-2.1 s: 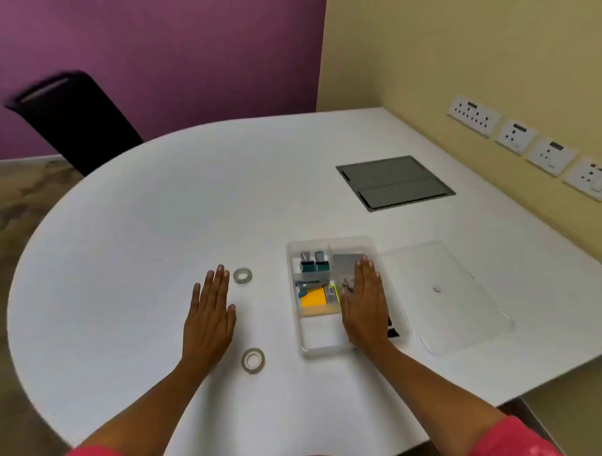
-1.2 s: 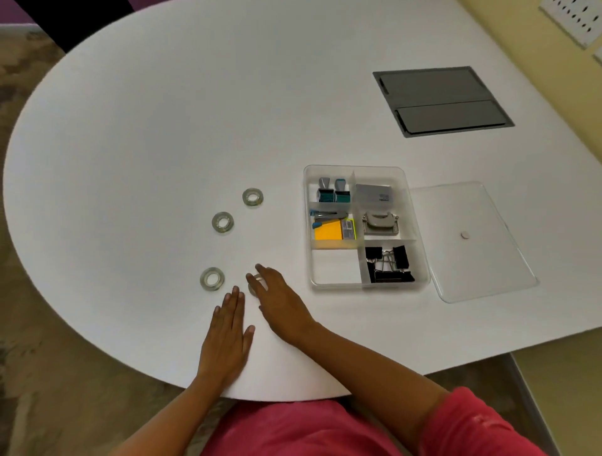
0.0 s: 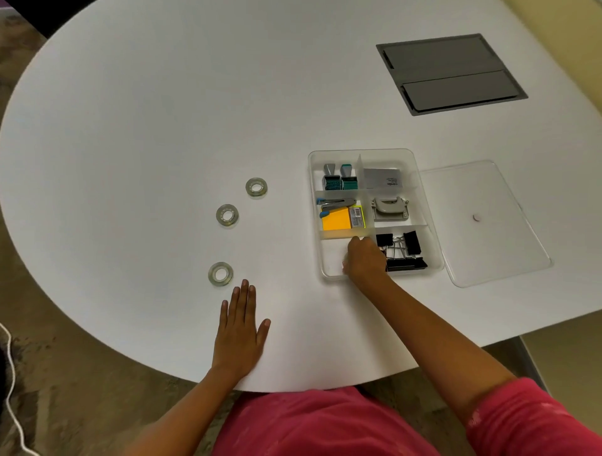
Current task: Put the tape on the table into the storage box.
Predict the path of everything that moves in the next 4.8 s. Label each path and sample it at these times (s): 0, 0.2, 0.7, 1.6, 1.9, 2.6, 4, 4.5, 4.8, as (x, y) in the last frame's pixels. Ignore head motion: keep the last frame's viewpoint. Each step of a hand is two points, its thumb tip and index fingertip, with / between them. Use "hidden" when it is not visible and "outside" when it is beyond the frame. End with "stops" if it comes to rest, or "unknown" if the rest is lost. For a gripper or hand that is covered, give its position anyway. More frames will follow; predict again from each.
beige tape roll: (321, 267) (331, 265) (354, 262) stops
clear tape roll: (221, 274) (221, 274) (217, 274) (333, 246) (333, 260) hidden (333, 264) stops
clear tape roll: (257, 187) (257, 187) (257, 187) (257, 187) (257, 187) (257, 187) (352, 248) stops
left hand: (265, 317)/(248, 288) (266, 317)/(249, 288) (264, 317)/(249, 295) (263, 318)/(250, 286) (264, 318)/(250, 286) (252, 282)/(229, 255) stops
right hand: (349, 266)/(356, 248) (350, 258)/(355, 237) (228, 277)/(201, 260) (325, 250)/(337, 229) (325, 265)/(338, 246) (293, 213)/(282, 201) (339, 249)/(352, 234) (337, 243)/(343, 234) (272, 224)/(259, 215)

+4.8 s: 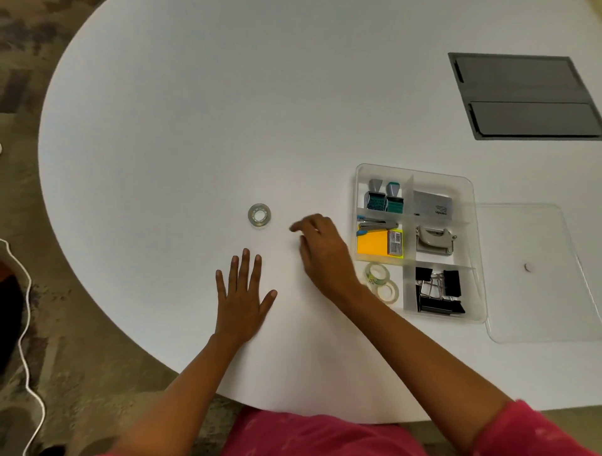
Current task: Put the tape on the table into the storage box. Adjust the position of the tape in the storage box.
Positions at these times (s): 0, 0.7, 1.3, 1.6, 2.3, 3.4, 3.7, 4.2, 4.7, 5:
beige tape roll: (387, 291) (387, 291) (387, 291) (387, 291) (387, 291) (387, 291) (386, 292) (386, 291) (404, 285) (395, 277)
clear tape roll: (260, 215) (255, 211) (379, 257) (396, 282) (396, 288) (368, 271) stops
left hand: (273, 290)/(255, 258) (273, 289)/(254, 259) (273, 289)/(254, 257) (281, 291)/(277, 264) (378, 283)/(377, 275) (362, 278)/(357, 273) (359, 285)/(357, 278) stops
right hand: (309, 240)/(296, 228) (260, 220)/(248, 206) (368, 266)/(382, 245) (386, 293)/(401, 276) (411, 295)/(417, 279) (405, 298)/(413, 288) (402, 292)/(401, 299) (377, 289)/(390, 287) (398, 290)/(409, 291) (392, 278)/(399, 284)

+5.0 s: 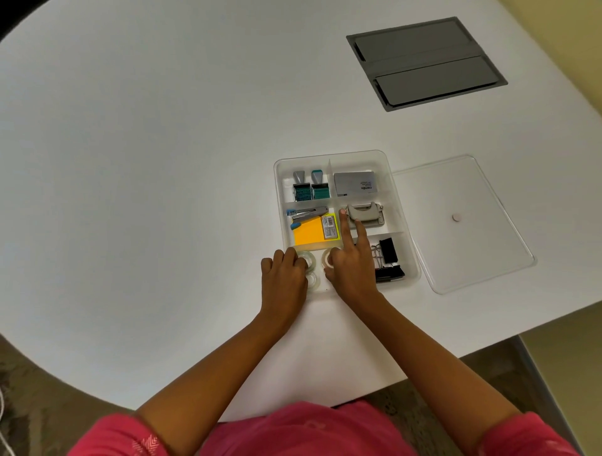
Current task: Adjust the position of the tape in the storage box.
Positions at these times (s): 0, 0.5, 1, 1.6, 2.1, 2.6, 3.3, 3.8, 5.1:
clear tape roll: (306, 261) (305, 261) (304, 261) (307, 274) (307, 276) (306, 273) (304, 267) (303, 263) (304, 261)
left hand: (299, 275)/(297, 268) (297, 278)/(296, 271) (290, 268)/(282, 262) (290, 265)/(284, 271) (291, 264)/(283, 271) (291, 263)/(283, 271) (291, 265)/(283, 273) stops
right hand: (327, 262)/(336, 266) (331, 263)/(334, 264) (320, 276)/(315, 269) (318, 278)/(311, 268) (320, 267)/(322, 258) (313, 266)/(317, 260) (313, 280)/(310, 265) (310, 269)/(311, 263) (333, 270)/(333, 272)

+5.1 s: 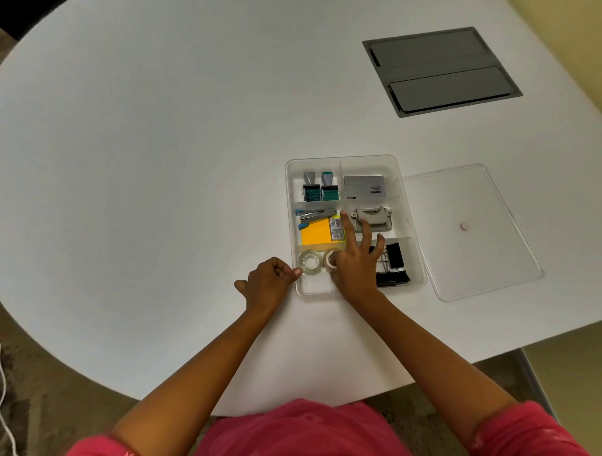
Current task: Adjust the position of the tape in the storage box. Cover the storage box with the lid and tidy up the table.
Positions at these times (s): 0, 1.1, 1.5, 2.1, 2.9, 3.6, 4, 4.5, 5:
clear plastic lid: (467, 229) (467, 229) (467, 229) (472, 234) (434, 184) (387, 184) (357, 220) (354, 222) (354, 224)
left hand: (297, 265)/(288, 276) (296, 264)/(288, 277) (296, 264)/(288, 278) (295, 265)/(290, 280) (309, 269)/(287, 266) (285, 237)/(302, 238) (302, 265)/(295, 257) (302, 280)/(294, 275) (301, 283)/(295, 280)
right hand: (339, 272)/(339, 274) (438, 265)/(430, 256) (427, 271)/(434, 269) (436, 288)/(442, 284) (472, 258)/(468, 261) (453, 232)/(456, 240) (425, 239)/(426, 237) (421, 279)/(420, 279) (419, 280)/(417, 277)

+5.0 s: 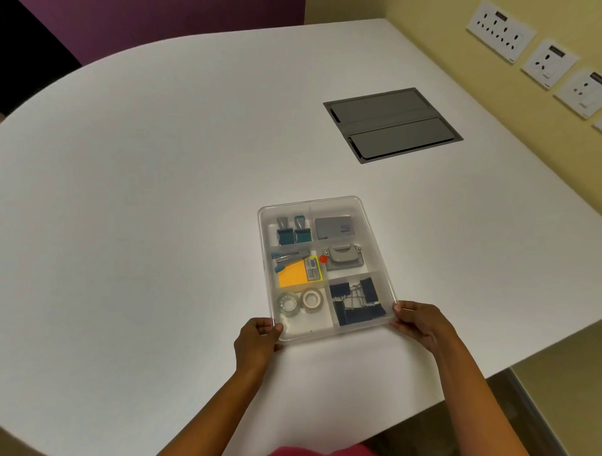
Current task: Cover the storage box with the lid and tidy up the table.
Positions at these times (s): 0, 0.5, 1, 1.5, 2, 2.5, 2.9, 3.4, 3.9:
left hand: (279, 325)/(273, 323) (279, 330)/(275, 331) (277, 332)/(276, 339) (272, 283)/(270, 291) (267, 236)/(262, 240) (269, 232)/(262, 237) (266, 206)/(262, 215) (273, 212)/(258, 201) (293, 241)/(270, 219)
right hand: (392, 312)/(391, 309) (390, 313)/(390, 312) (390, 313)/(388, 311) (373, 230)/(372, 232) (354, 199)/(352, 201) (350, 202)/(352, 204) (350, 201)/(351, 205) (353, 199)/(354, 198) (348, 217)/(362, 196)

